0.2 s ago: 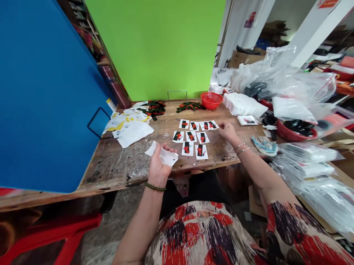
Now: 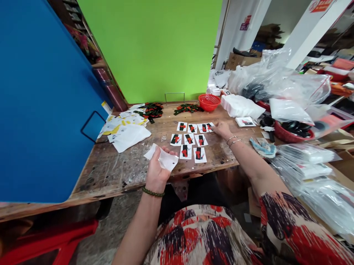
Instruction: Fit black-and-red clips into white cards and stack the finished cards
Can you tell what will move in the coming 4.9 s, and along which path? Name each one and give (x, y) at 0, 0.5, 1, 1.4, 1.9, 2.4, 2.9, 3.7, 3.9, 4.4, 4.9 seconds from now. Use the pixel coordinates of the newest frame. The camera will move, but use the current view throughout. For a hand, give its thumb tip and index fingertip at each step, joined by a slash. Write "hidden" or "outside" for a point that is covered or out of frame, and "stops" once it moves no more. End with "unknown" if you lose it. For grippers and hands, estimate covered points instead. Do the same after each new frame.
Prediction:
translucent white pouch: (161, 157) (160, 158) (158, 158) (161, 153) (160, 156) (163, 158) (163, 156) (168, 161) (168, 161) (165, 161) (160, 158)
white card with black-and-red clip: (210, 127) (209, 127) (210, 125) (195, 142) (171, 170) (168, 176) (171, 169) (169, 168) (168, 169) (165, 169) (155, 166)
left hand: (159, 147)/(164, 148) (160, 149)/(163, 149) (158, 150)/(160, 150) (159, 144)/(162, 145) (155, 145)/(161, 148) (158, 145)/(164, 147) (164, 148)/(167, 146) (167, 151)/(172, 151) (168, 151)/(171, 151) (163, 150)/(166, 152) (156, 149)/(160, 150)

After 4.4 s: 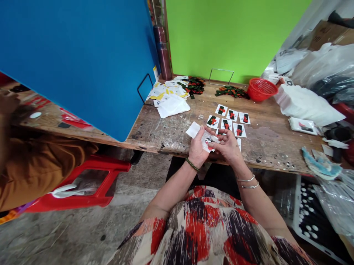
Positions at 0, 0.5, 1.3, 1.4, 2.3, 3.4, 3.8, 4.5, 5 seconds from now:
translucent white pouch: (201, 137) (197, 133) (194, 131) (194, 130) (214, 134) (238, 141) (292, 105) (314, 116) (306, 123)
white card with black-and-red clip: (210, 143) (205, 136) (202, 134) (201, 134) (214, 134) (239, 141) (296, 106) (317, 116) (309, 124)
left hand: (203, 126)/(206, 128) (196, 123)/(200, 125) (197, 120)/(199, 121) (196, 120)/(198, 121) (210, 128)/(210, 124) (237, 135)/(231, 131) (271, 107)/(257, 108) (212, 98)/(209, 96) (179, 113)/(176, 111)
right hand: (209, 143)/(219, 133) (212, 134)/(215, 133) (206, 135)/(209, 138) (205, 135)/(208, 137) (215, 135)/(219, 135) (236, 132)/(239, 135) (286, 123)/(278, 125) (313, 120)/(314, 123) unknown

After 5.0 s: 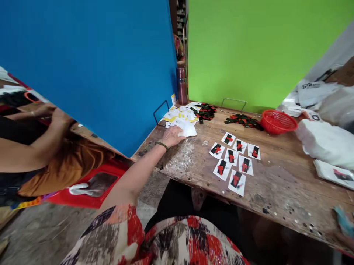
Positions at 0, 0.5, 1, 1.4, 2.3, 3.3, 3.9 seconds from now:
translucent white pouch: (184, 130) (182, 130) (192, 140) (193, 158) (192, 150) (197, 158) (195, 167)
left hand: (186, 137)/(184, 134) (180, 135)/(182, 135) (184, 140)/(187, 140) (187, 154)/(193, 153) (194, 158)/(194, 157) (198, 164)/(201, 159) (194, 153)/(200, 151)

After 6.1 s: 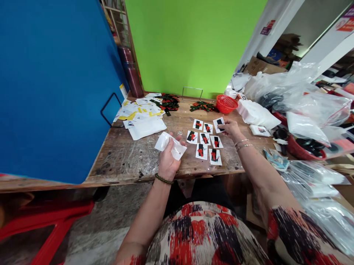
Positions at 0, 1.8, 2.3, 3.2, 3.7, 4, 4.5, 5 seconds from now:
translucent white pouch: (170, 146) (171, 145) (169, 146) (166, 145) (168, 148) (171, 147) (176, 151) (175, 151)
white card with black-and-red clip: (219, 124) (222, 131) (216, 135) (195, 149) (186, 161) (186, 159) stops
left hand: (172, 138)/(172, 134) (173, 139)/(174, 134) (172, 139)/(172, 134) (164, 135)/(167, 132) (170, 137)/(169, 132) (175, 138)/(173, 132) (183, 146)/(182, 139) (181, 147)/(183, 144)

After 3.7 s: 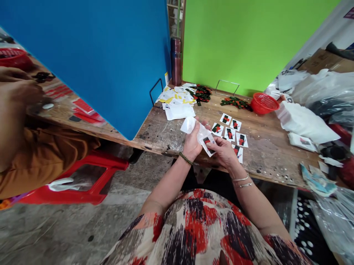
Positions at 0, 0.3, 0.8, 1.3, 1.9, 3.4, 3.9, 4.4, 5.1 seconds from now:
translucent white pouch: (195, 130) (197, 130) (201, 135) (199, 136) (202, 134) (220, 143) (222, 147) (224, 140) (299, 137)
white card with black-and-red clip: (209, 144) (209, 142) (210, 142) (210, 142) (207, 138) (220, 145) (221, 148) (225, 144) (301, 138)
left hand: (198, 121)/(198, 117) (203, 122)/(201, 118) (208, 132)/(209, 126) (205, 133)/(208, 131) (208, 132)/(211, 126) (218, 140)/(213, 138) (220, 142)/(215, 139) (224, 136)/(219, 134) (271, 134)/(262, 131)
right hand: (206, 144)/(208, 143) (207, 144)/(211, 141) (209, 142)/(217, 135) (210, 143)/(217, 138) (210, 142)/(219, 140) (236, 134)/(231, 140) (228, 137)/(232, 143) (230, 140)/(229, 138) (299, 137)/(299, 139)

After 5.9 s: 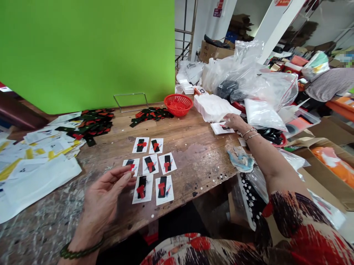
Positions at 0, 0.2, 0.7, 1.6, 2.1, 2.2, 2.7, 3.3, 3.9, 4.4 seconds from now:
white card with black-and-red clip: (224, 127) (224, 128) (224, 129) (228, 135) (220, 130) (219, 130) (218, 129) (221, 130) stops
left hand: (133, 172)/(130, 168) (131, 175)/(127, 171) (134, 174)/(129, 170) (117, 196)/(117, 185) (78, 215)/(86, 203) (74, 217)/(82, 206) (72, 228)/(75, 214) (71, 224)/(78, 211) (75, 221)/(78, 210) (79, 220)/(80, 208)
right hand: (226, 125)/(224, 120) (226, 129)/(218, 124) (224, 131)/(218, 125) (221, 130)/(224, 126) (212, 127)/(214, 123) (211, 126)/(214, 122) (217, 127)/(224, 124) (219, 130)/(220, 132) (228, 139)/(226, 137) (227, 137)/(226, 135)

